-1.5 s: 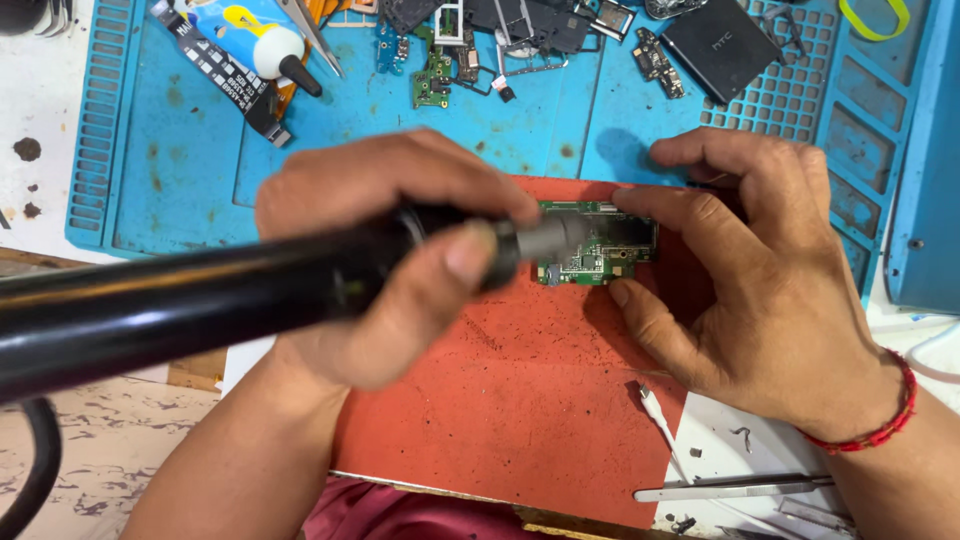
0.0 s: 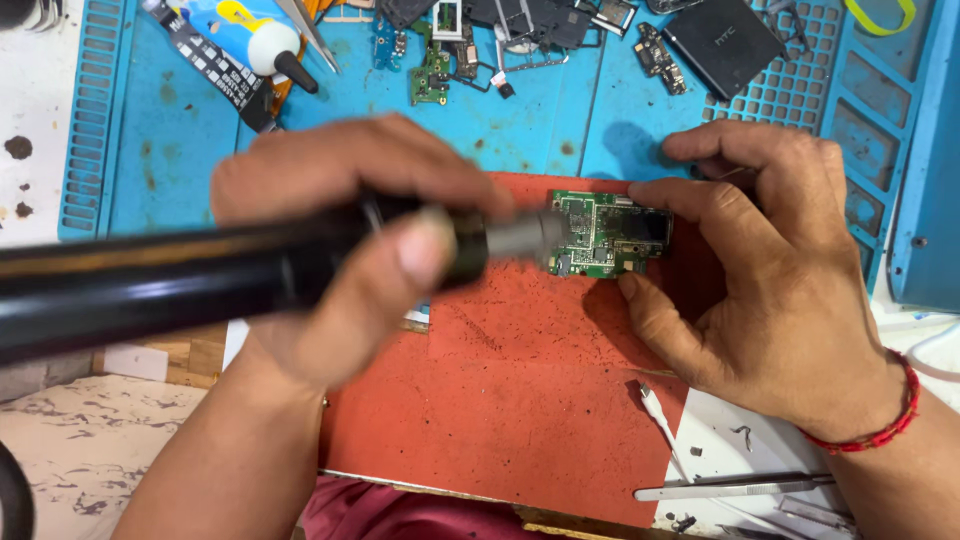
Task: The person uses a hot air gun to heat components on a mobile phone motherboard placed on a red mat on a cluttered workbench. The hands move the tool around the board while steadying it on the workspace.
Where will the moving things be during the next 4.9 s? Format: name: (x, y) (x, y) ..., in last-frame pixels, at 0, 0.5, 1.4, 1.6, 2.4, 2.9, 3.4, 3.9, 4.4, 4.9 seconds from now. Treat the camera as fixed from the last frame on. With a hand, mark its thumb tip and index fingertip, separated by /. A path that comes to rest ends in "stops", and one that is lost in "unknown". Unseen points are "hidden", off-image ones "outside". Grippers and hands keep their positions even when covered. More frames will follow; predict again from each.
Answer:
black hot air gun: (240, 270) (247, 253) (257, 284) (222, 259) (255, 283) (310, 342) (311, 359) (295, 309) (296, 327) (287, 318)
green phone motherboard: (607, 235) (609, 236) (606, 239) (605, 242) (602, 262) (605, 277) (596, 267) (592, 295) (600, 304) (598, 285)
left hand: (452, 237)/(480, 211) (445, 224)/(476, 204) (441, 261)/(482, 229) (431, 206)/(463, 192) (432, 281)/(488, 236) (419, 317)/(462, 274) (434, 326)/(464, 293) (420, 275)/(460, 263) (406, 281)/(448, 264) (395, 281)/(443, 251)
right hand: (629, 287)/(649, 197) (627, 287)/(652, 196) (630, 286)/(645, 197) (628, 289)/(647, 197) (631, 306)/(634, 208) (626, 328)/(638, 227) (634, 313)/(622, 220) (640, 335)/(632, 257) (648, 345)/(641, 259) (633, 331)/(642, 239)

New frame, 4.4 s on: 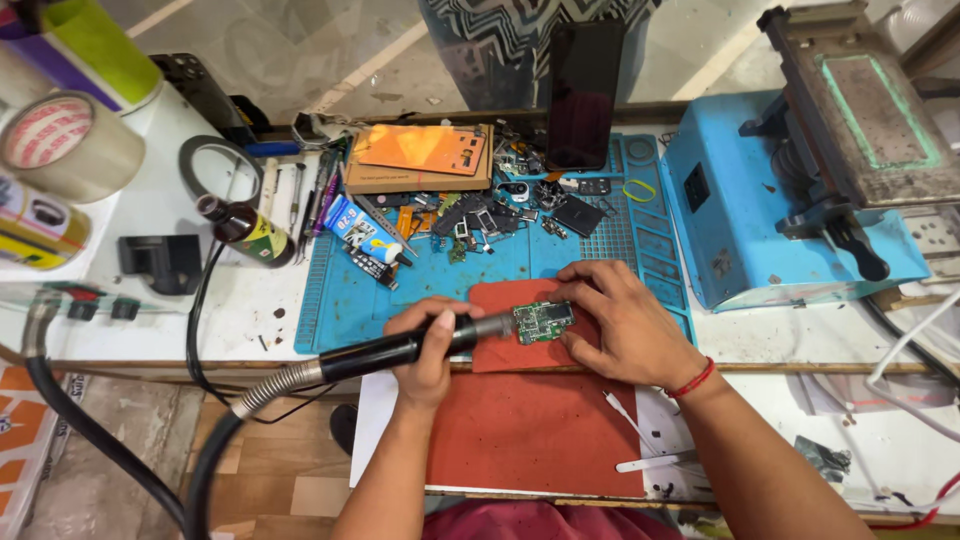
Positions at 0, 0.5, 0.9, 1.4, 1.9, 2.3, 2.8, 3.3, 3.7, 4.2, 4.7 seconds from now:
left hand: (449, 314)/(466, 314) (445, 313)/(463, 307) (444, 315)/(462, 308) (434, 297)/(453, 291) (435, 305)/(450, 295) (463, 330)/(478, 320) (453, 314)/(467, 305) (428, 303)/(448, 293) (449, 313)/(465, 304) (463, 327)/(476, 318) (449, 318)/(466, 311)

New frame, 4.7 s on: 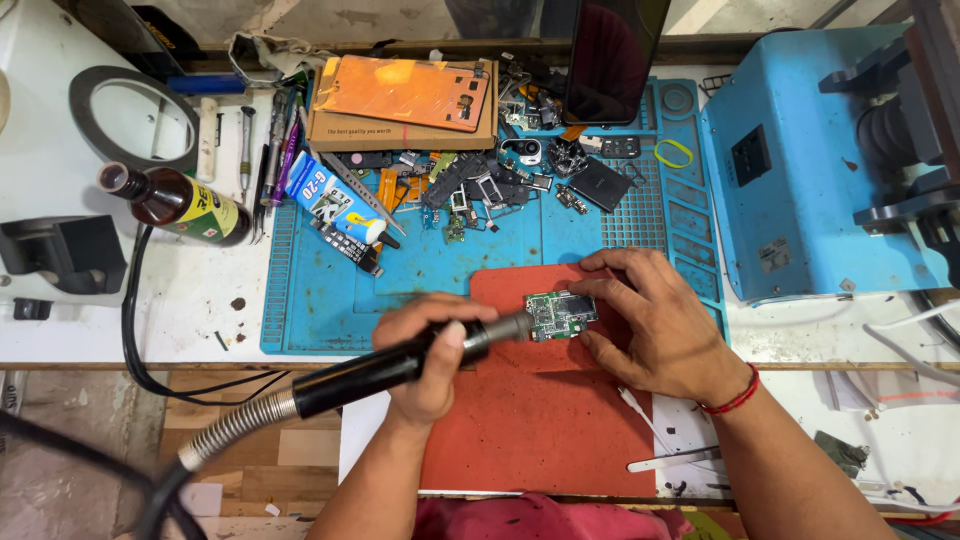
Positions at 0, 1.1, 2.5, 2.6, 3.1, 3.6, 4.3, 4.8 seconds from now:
left hand: (463, 332)/(481, 317) (438, 318)/(461, 305) (456, 321)/(473, 307) (462, 335)/(482, 322) (478, 334)/(492, 319) (479, 341)/(493, 325) (440, 308)/(458, 295) (438, 306)/(457, 292)

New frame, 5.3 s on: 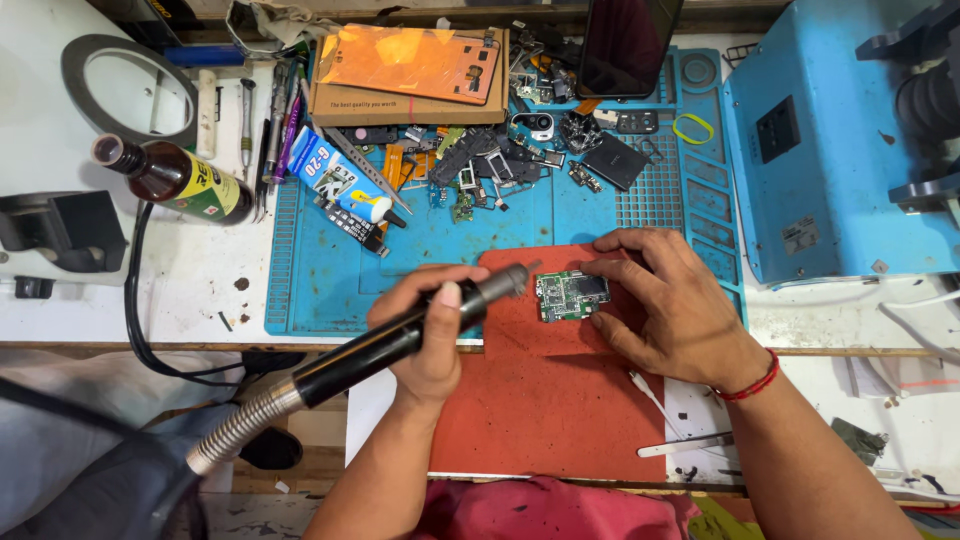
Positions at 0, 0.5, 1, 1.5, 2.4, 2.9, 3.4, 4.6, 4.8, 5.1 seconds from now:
black hot air gun: (398, 337) (396, 346) (397, 345) (403, 357) (408, 343) (416, 347) (411, 342) (396, 346) (384, 345) (392, 345)
green phone motherboard: (571, 294) (571, 295) (570, 295) (564, 296) (549, 308) (549, 309) (533, 298) (537, 319) stops
left hand: (445, 291)/(465, 275) (449, 303)/(468, 288) (463, 308)/(481, 295) (474, 325)/(487, 303) (473, 306)/(490, 292) (490, 321)/(503, 309) (469, 324)/(487, 315) (463, 313)/(484, 300) (434, 295)/(455, 281) (448, 302)/(470, 290)
right hand: (598, 320)/(589, 266) (598, 321)/(586, 267) (598, 322)/(588, 266) (599, 323)/(587, 263) (584, 324)/(574, 280) (593, 321)/(581, 277) (565, 304)/(548, 263) (575, 325)/(561, 283) stops

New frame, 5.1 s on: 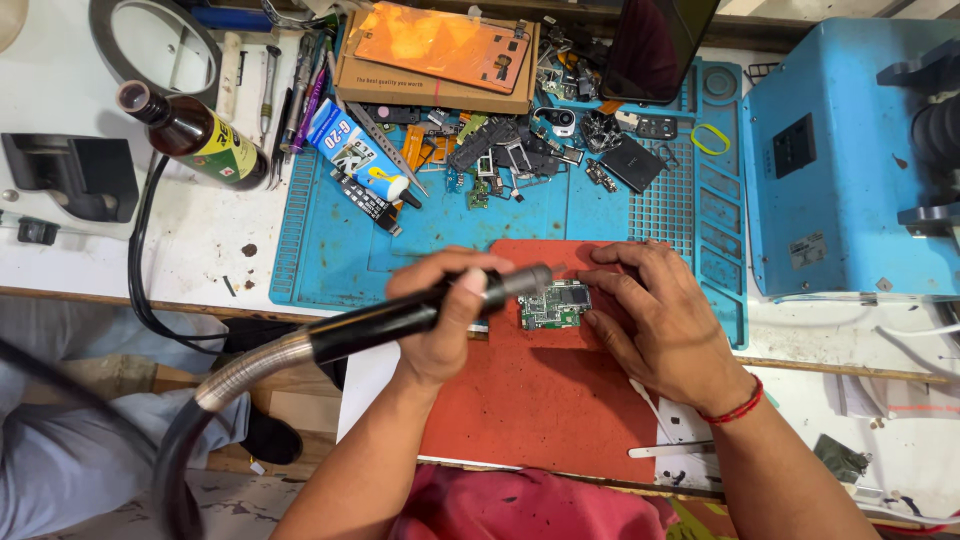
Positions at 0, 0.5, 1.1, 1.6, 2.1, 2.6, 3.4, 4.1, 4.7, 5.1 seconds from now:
green phone motherboard: (554, 305) (556, 303) (560, 306) (556, 305) (566, 300) (571, 299) (572, 303) (573, 294) (572, 296) (561, 293)
left hand: (474, 276)/(493, 268) (467, 279)/(493, 274) (503, 308)/(518, 297) (490, 288)/(506, 274) (484, 289)/(501, 282) (493, 297)/(510, 289) (492, 302)/(509, 293) (490, 297)/(509, 292) (470, 277)/(492, 264) (491, 310)/(506, 293)

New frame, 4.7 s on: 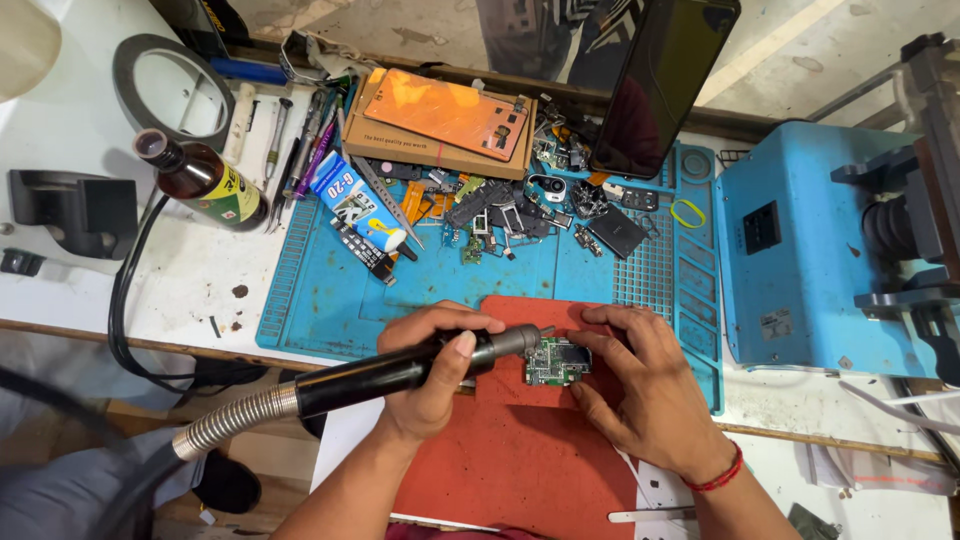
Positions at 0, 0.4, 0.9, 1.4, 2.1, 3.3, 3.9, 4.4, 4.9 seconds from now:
black hot air gun: (402, 370) (407, 382) (412, 376) (403, 371) (422, 376) (414, 363) (424, 375) (409, 370) (407, 370)
left hand: (464, 339)/(484, 326) (483, 373)/(498, 356) (491, 360)/(504, 351) (478, 352)/(499, 346) (491, 364)/(502, 352) (488, 351)/(503, 341) (497, 368)/(513, 352) (487, 361)/(503, 348) (480, 351)/(495, 333)

